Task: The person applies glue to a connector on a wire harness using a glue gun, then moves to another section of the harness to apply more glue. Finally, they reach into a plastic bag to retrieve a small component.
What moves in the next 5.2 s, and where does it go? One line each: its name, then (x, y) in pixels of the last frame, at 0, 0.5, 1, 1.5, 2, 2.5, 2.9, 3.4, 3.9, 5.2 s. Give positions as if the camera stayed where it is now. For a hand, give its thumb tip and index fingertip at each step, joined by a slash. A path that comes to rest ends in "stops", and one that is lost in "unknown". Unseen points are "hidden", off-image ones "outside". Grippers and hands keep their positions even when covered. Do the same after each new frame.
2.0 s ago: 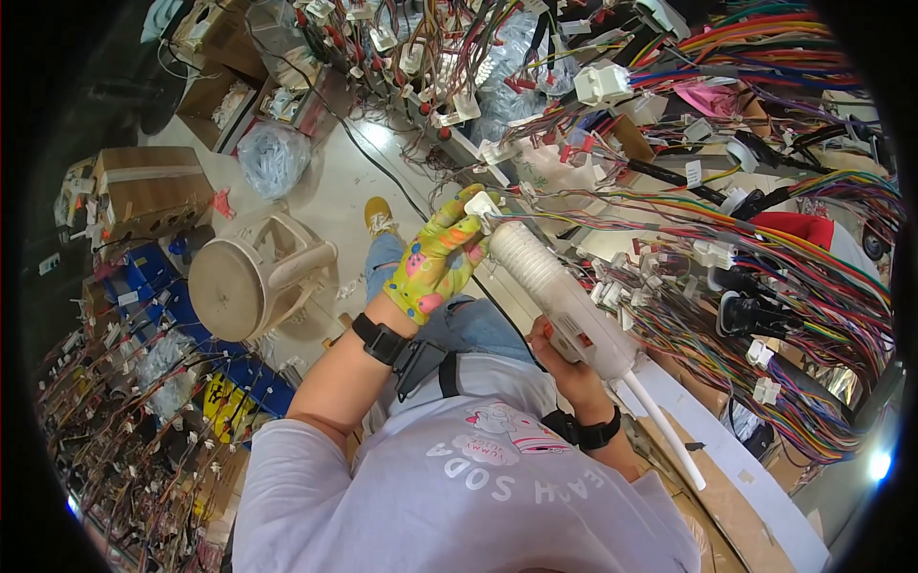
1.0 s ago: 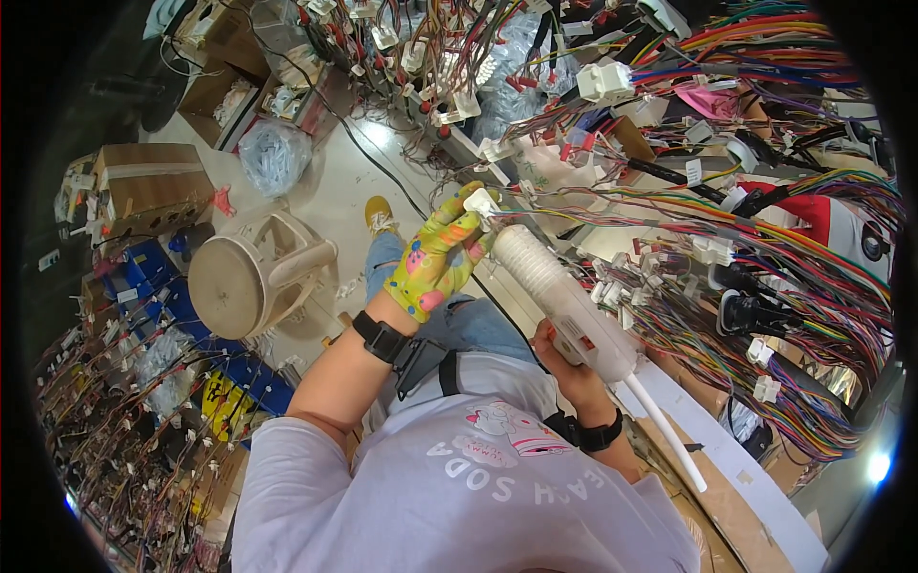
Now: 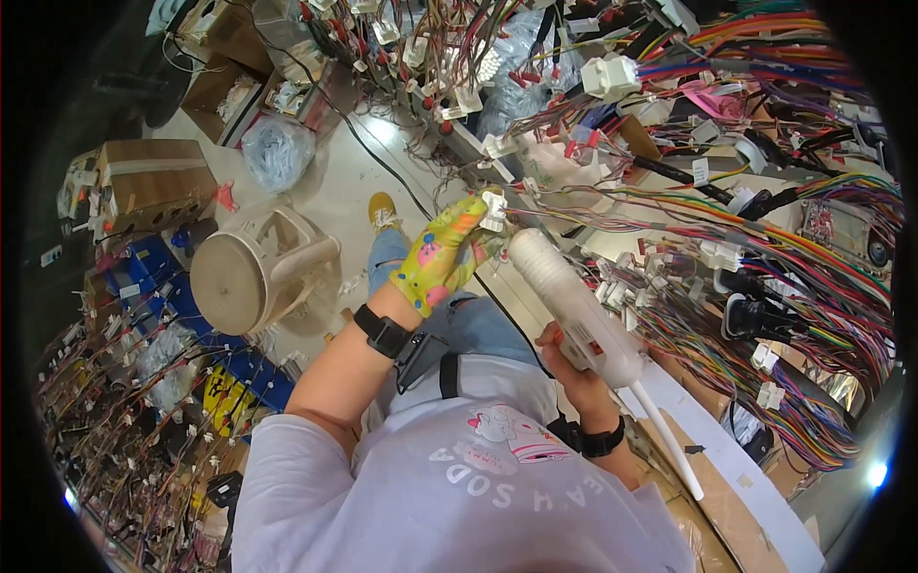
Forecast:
white hot glue gun: (578, 311) (570, 322) (563, 326) (564, 326) (570, 320) (573, 319) stops
white harness connector with colored wires: (493, 212) (501, 227) (498, 232) (499, 230) (500, 227) stops
left hand: (478, 207)/(495, 194) (496, 206)/(513, 211) (492, 212)/(511, 216) (492, 209)/(514, 212) (491, 208)/(510, 210) (496, 206)/(510, 210) (492, 200)/(507, 205) (493, 201)/(508, 205) stops
right hand: (545, 353)/(549, 331) (538, 364)/(552, 323) (534, 368)/(544, 333) (536, 365)/(545, 328) (542, 359)/(548, 327) stops

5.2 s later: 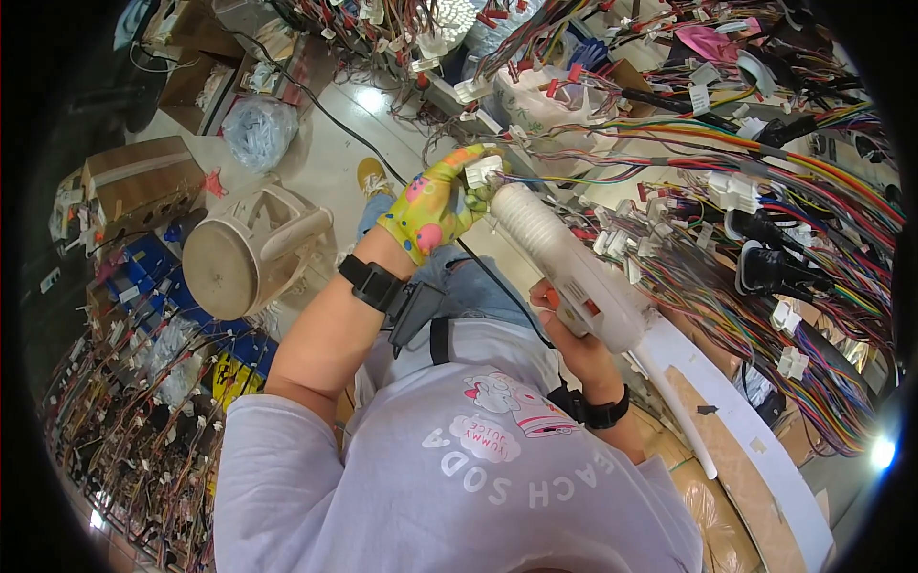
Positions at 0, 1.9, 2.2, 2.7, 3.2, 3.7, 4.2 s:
left hand: (469, 147)/(495, 150) (487, 187)/(497, 146) (488, 184)/(499, 146) (488, 181)/(497, 143) (477, 165)/(492, 145) (467, 158)/(490, 159) (467, 152)/(492, 159)
right hand: (543, 317)/(546, 283) (545, 305)/(557, 259) (543, 313)/(550, 268) stops

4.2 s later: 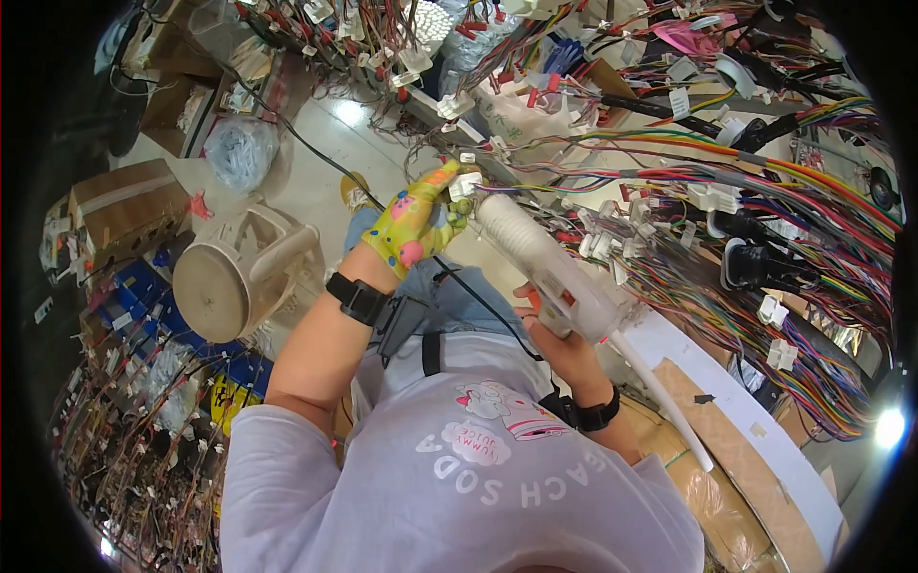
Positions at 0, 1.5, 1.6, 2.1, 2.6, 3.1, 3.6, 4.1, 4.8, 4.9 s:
white hot glue gun: (552, 272) (563, 271) (562, 271) (560, 272) (569, 277) (502, 196) (204, 76) hidden (236, 7) (221, 26)
white harness connector with colored wires: (465, 186) (467, 187) (466, 187) (468, 187) (495, 172) hidden hidden hidden hidden hidden
left hand: (448, 166)/(473, 171) (451, 161)/(473, 172) (451, 161)/(473, 172) (453, 159)/(475, 169) (480, 158)/(495, 162) (302, 193)/(307, 169) (235, 169)/(238, 163) (313, 109)/(326, 119) (170, 167)/(176, 164) (175, 180)/(178, 176)
right hand: (528, 322)/(536, 274) (528, 324)/(541, 275) (531, 321)/(542, 278) (531, 321)/(542, 280) (535, 330)/(546, 279) (481, 269)/(470, 215) (204, 160)/(201, 115) (89, 119)/(145, 37) (207, 98)/(225, 39) (203, 102)/(214, 54)

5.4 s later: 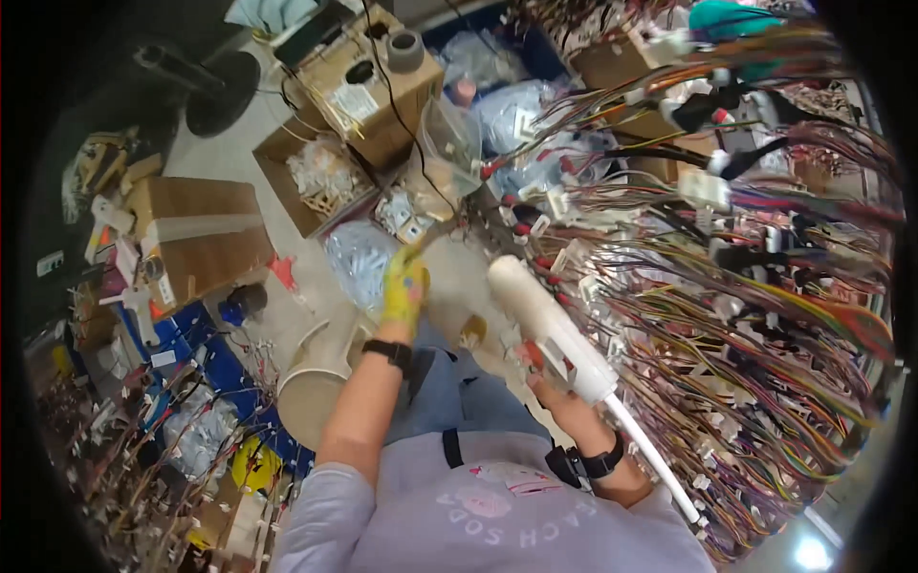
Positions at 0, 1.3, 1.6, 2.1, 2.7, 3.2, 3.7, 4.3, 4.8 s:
white hot glue gun: (555, 332) (561, 309) (563, 306) (565, 312) (570, 307) (564, 304) (564, 306) (570, 301) (573, 294)
small white harness connector: hidden (517, 164) (519, 201) (539, 224) stops
clear plastic bag of components: (443, 158) (443, 158) (443, 158) (443, 158) (453, 163) (426, 134) (421, 141) (435, 141) (455, 154)
left hand: (417, 265)/(416, 251) (506, 169)/(512, 163) (505, 199)/(517, 190) (468, 188)/(465, 169) (433, 157)/(443, 146) (408, 144)/(407, 145) (439, 152)/(441, 146) (449, 166)/(452, 164) (478, 149)/(471, 144)
right hand: (530, 383)/(532, 339) (526, 350)/(531, 311) (526, 351)/(534, 307) (529, 355)/(535, 315) (535, 350)/(540, 309) (533, 349)/(532, 311) (534, 353)/(532, 315) (538, 350)/(535, 321) (542, 339)/(540, 304)

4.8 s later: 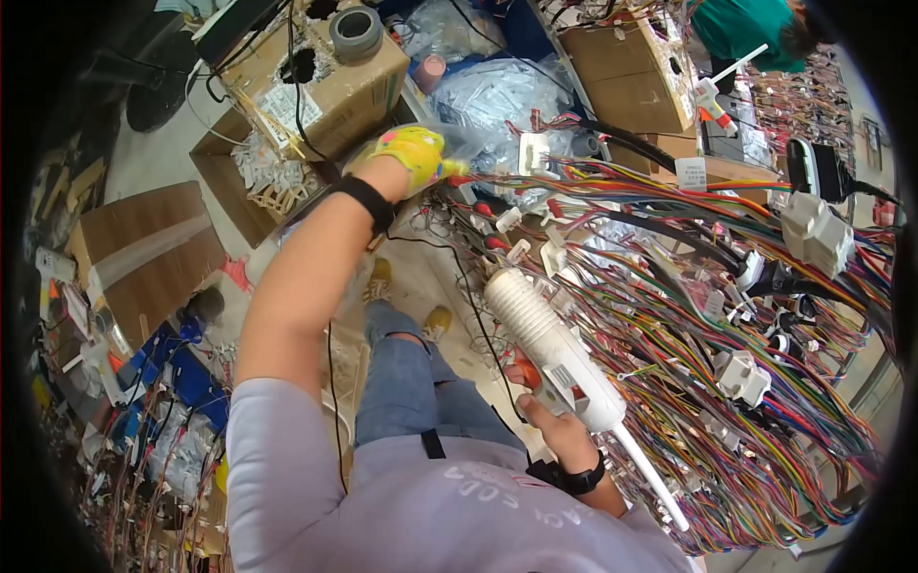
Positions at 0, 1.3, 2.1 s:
clear plastic bag of components: (419, 155) (397, 154) (400, 142)
left hand: (448, 154)/(439, 146) (349, 137)/(343, 127) (459, 193)/(468, 158)

